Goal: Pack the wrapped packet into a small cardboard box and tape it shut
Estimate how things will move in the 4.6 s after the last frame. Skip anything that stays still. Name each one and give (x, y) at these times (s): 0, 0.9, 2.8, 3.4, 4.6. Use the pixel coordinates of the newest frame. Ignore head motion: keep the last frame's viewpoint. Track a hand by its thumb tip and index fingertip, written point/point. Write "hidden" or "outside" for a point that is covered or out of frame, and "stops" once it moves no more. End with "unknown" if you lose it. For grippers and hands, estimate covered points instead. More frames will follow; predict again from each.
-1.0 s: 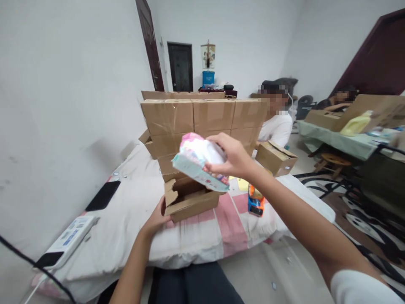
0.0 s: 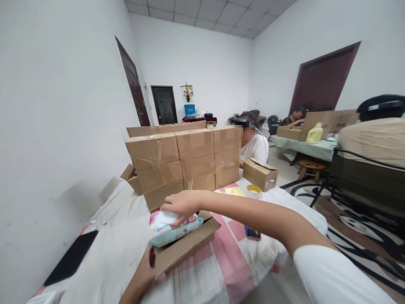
small cardboard box: (185, 241) (184, 238) (193, 238) (193, 235) (195, 239)
pink and teal wrapped packet: (175, 228) (186, 232) hidden hidden hidden
orange and blue tape dispenser: (252, 231) (252, 231) hidden (250, 220) (240, 212)
left hand: (168, 269)/(163, 240) (166, 266)/(158, 233) (188, 246)/(183, 223) (187, 245)/(183, 224) (194, 245)/(187, 223)
right hand: (169, 228)/(163, 211) (194, 213)/(191, 214) unknown

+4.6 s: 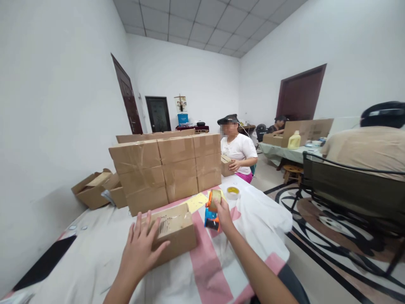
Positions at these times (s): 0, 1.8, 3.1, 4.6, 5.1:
orange and blue tape dispenser: (213, 209) hidden hidden (229, 214) (229, 214)
strip of clear tape: hidden hidden (228, 250) (169, 225) (159, 215)
left hand: (166, 239)/(162, 220) (225, 247)/(226, 259) (225, 245)/(228, 254) (174, 241)/(159, 227) (170, 238)/(155, 214)

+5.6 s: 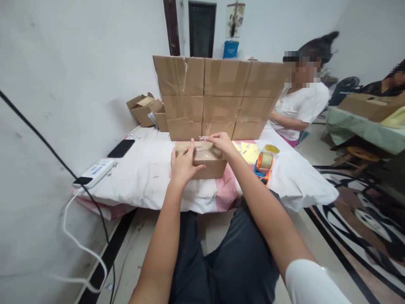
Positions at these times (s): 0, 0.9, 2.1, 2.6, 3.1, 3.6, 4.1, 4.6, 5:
strip of clear tape: (201, 140) (199, 150) (200, 150) (197, 150) (204, 150) stops
small white label sticker: hidden hidden hidden hidden hidden hidden hidden (245, 138) (235, 144)
left hand: (204, 164)/(193, 138) (203, 161)/(190, 137) (203, 163)/(203, 154) (203, 162)/(204, 154) (206, 166)/(207, 156) (210, 166)/(209, 156) (209, 167)/(213, 150) (209, 166)/(210, 151) (208, 166)/(209, 152)
right hand: (204, 138)/(207, 142) (201, 142)/(201, 146) (206, 148)/(206, 149) (200, 148)/(213, 143) (208, 152)/(219, 148) (243, 147)/(240, 150) (257, 146)/(250, 143) (246, 140)/(245, 143) (235, 141)/(235, 147)

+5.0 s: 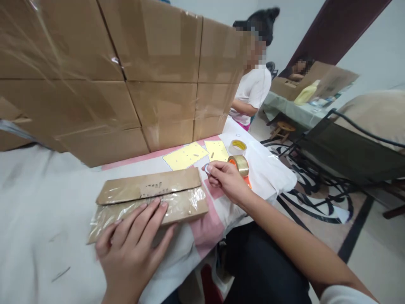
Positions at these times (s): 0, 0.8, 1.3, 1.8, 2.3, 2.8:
small cardboard box: (151, 203) (165, 197) (163, 199) (168, 197) (177, 192) (179, 194)
strip of clear tape: (154, 193) (154, 193) (154, 193) (155, 190) (162, 186) (174, 192)
small white label sticker: (206, 169) (203, 188) (203, 189) (202, 191) (207, 181) hidden
left hand: (170, 223)/(165, 203) (169, 225)/(163, 207) (183, 233)/(176, 226) (153, 195)/(155, 186) (157, 184)/(162, 184) (159, 183)/(161, 175)
right hand: (206, 168)/(206, 172) (203, 191)/(204, 192) (202, 192)/(204, 194) (201, 196)/(204, 196) (206, 180)/(207, 181) (200, 185)/(193, 188)

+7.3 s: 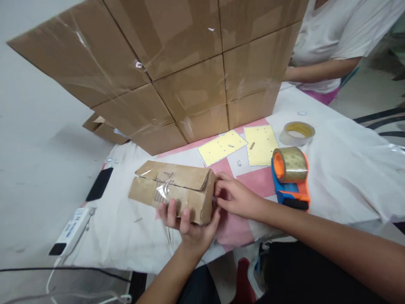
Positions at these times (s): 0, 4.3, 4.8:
small cardboard box: (174, 191) (176, 178) (175, 178)
right hand: (219, 200)/(219, 199) (206, 205)/(207, 183) (206, 204)/(207, 184)

